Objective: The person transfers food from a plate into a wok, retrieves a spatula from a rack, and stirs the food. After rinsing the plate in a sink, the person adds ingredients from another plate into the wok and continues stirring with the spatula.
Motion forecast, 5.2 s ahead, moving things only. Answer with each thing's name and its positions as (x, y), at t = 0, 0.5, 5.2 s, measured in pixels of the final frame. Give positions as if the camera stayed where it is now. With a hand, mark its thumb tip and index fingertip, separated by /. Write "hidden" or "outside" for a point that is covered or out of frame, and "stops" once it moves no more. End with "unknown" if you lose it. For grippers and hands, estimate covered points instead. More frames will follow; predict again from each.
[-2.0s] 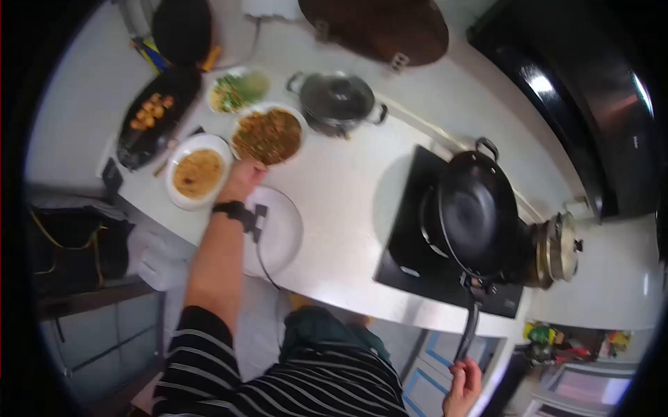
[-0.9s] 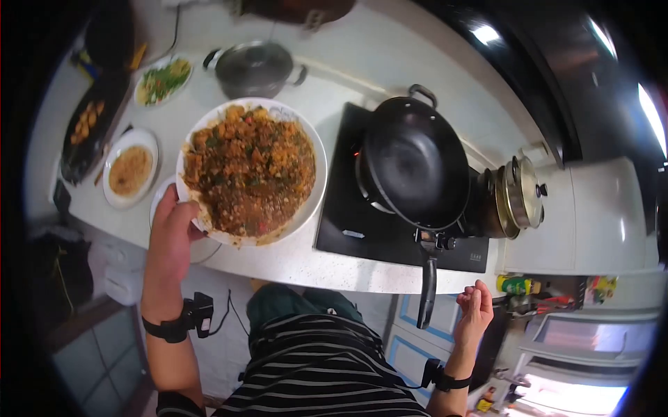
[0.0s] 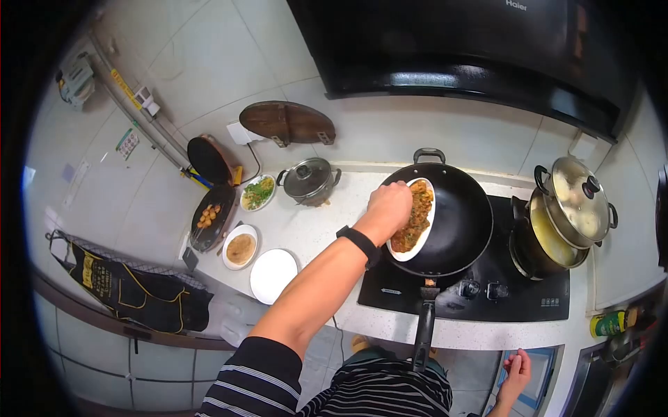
white plate with brown sauce: (412, 219) (419, 212) (402, 265)
left hand: (399, 202)/(395, 195) (407, 190)/(406, 183) (369, 328)/(370, 306)
right hand: (520, 356)/(519, 349) (506, 355)/(505, 348) unknown

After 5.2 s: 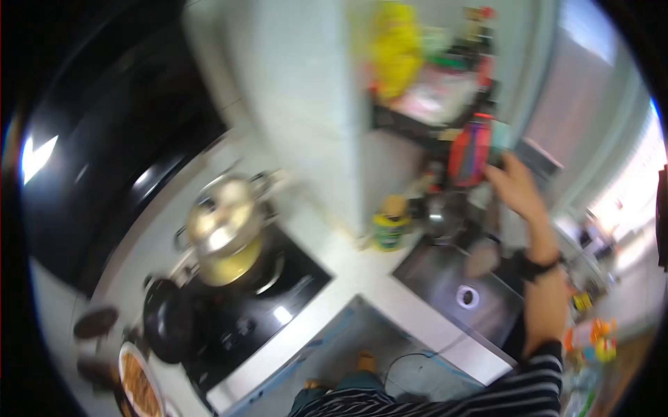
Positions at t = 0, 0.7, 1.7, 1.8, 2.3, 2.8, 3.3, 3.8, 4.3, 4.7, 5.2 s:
white plate with brown sauce: (141, 383) (135, 363) (143, 349) (143, 349) (146, 348) (148, 350) (152, 349) (155, 346) (151, 345) (147, 343) (144, 346)
spatula with teal handle: (493, 208) (272, 385) (111, 360) (110, 359) (109, 372) (134, 393) (131, 387) (129, 369) (123, 344) (128, 368) (142, 372)
left hand: outside/(151, 408) (133, 389)/(132, 380) (141, 367)/(139, 360) (141, 366)/(139, 360) (144, 365)/(141, 359) (147, 366)/(144, 361) (147, 365)/(144, 360) (144, 358)/(143, 355) (139, 355)/(139, 351) (136, 353)/(135, 348) (132, 354)/(132, 349)
right hand: (488, 169)/(492, 161) (280, 393)/(271, 369) (107, 356)/(110, 350) (106, 354)/(109, 350) (109, 380)/(109, 371) (143, 412)/(131, 396) (137, 404)/(129, 390) (130, 381)/(125, 367) (127, 354)/(121, 345) (128, 376)/(126, 364) (148, 390)/(142, 378)

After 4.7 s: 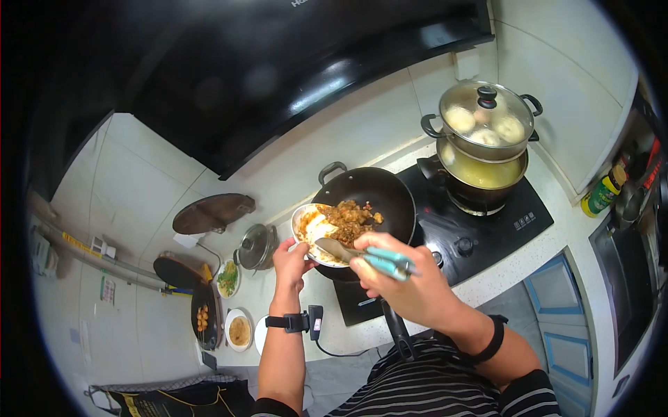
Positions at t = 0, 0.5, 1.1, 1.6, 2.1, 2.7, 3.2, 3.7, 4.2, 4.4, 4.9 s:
white plate with brown sauce: (328, 235) (325, 237) (323, 240) (320, 245) (312, 245) (277, 292) (296, 294) (295, 290) (290, 284) (284, 286) (284, 286)
spatula with teal handle: (361, 256) (344, 271) (360, 250) (374, 232) (386, 239) (425, 216) (420, 226) (408, 225) (360, 207) (343, 207) (328, 241)
left hand: (306, 245)/(300, 239) (302, 245)/(298, 239) (299, 250)/(294, 244) (296, 262)/(291, 254) (295, 270)/(290, 263) (285, 321)/(278, 313) (303, 315)/(297, 310) (301, 309)/(296, 306) (293, 305)/(298, 303) (299, 314)/(306, 310) (303, 336)/(309, 329)
right hand: (354, 271)/(357, 248) (339, 301)/(339, 280) (358, 267)/(360, 241) (373, 250)/(377, 226) (393, 259)/(394, 236) (485, 230)/(476, 209) (469, 237)/(463, 219) (424, 238)/(430, 217) (366, 220)/(367, 200) (350, 219)/(349, 201) (338, 250)/(336, 234)

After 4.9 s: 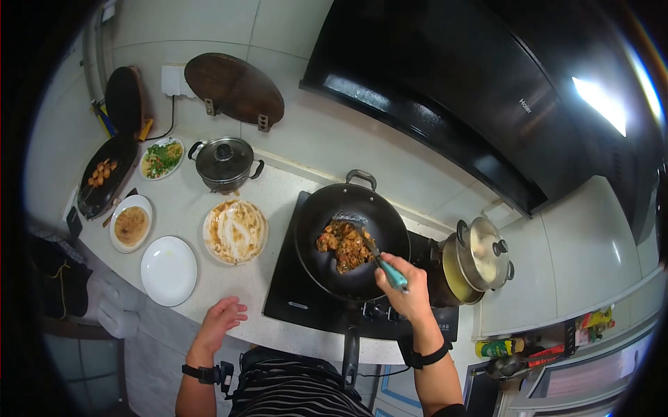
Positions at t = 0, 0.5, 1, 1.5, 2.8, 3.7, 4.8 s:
spatula with teal handle: (375, 255) (426, 298) (395, 288) (432, 247) (400, 274) (417, 280) (391, 267)
left hand: (234, 306)/(239, 300) (239, 310)/(241, 302) (232, 308)/(235, 302) (288, 333)/(291, 327) (351, 351)/(344, 353) stops
right hand: (381, 272)/(386, 257) (449, 332)/(455, 316) (404, 319)/(410, 307) (450, 261)/(453, 255) (408, 307)/(415, 292) (441, 310)/(442, 293) (397, 288)/(403, 271)

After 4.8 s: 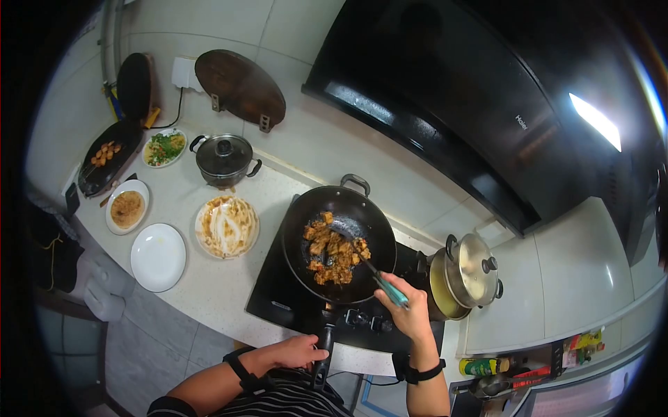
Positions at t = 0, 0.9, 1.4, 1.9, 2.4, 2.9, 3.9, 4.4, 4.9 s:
spatula with teal handle: (374, 272) (403, 276) (417, 309) (388, 276) (418, 278) (382, 284) (404, 286) (422, 282) (390, 269)
left hand: (327, 354)/(321, 355) (326, 353)/(318, 355) (318, 351)/(314, 351) (319, 351)/(310, 352) (318, 351)/(312, 352) (317, 352)/(307, 351) (313, 351)/(308, 350) (294, 346)/(290, 340) (299, 350)/(290, 342)
right hand: (378, 294)/(386, 277) (410, 306)/(420, 289) (442, 341)/(445, 325) (403, 300)/(408, 290) (445, 273)/(448, 279) (426, 302)/(410, 298) (420, 323)/(424, 309) (450, 299)/(448, 296) (416, 280)/(412, 286)

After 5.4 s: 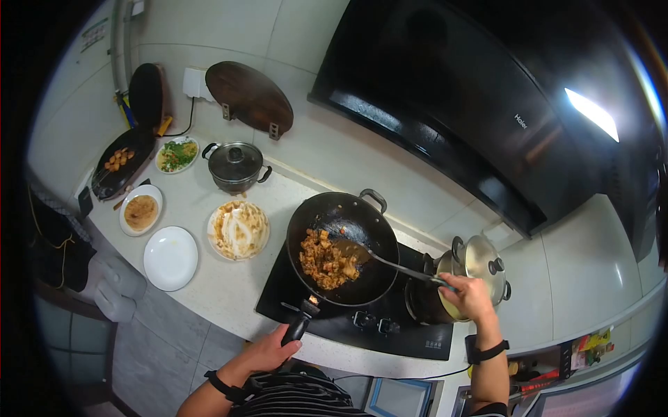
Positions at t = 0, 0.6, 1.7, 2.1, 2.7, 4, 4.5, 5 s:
spatula with teal handle: (407, 271) (431, 260) (400, 282) (390, 256) (426, 286) (420, 287) (391, 265) (370, 256)
right hand: (441, 290)/(443, 277) (458, 267)/(459, 267) (425, 307)/(427, 305) (410, 287)/(415, 279) (472, 313)/(469, 299) (465, 319)/(464, 299) (423, 297)/(427, 281) (398, 279)/(394, 261)

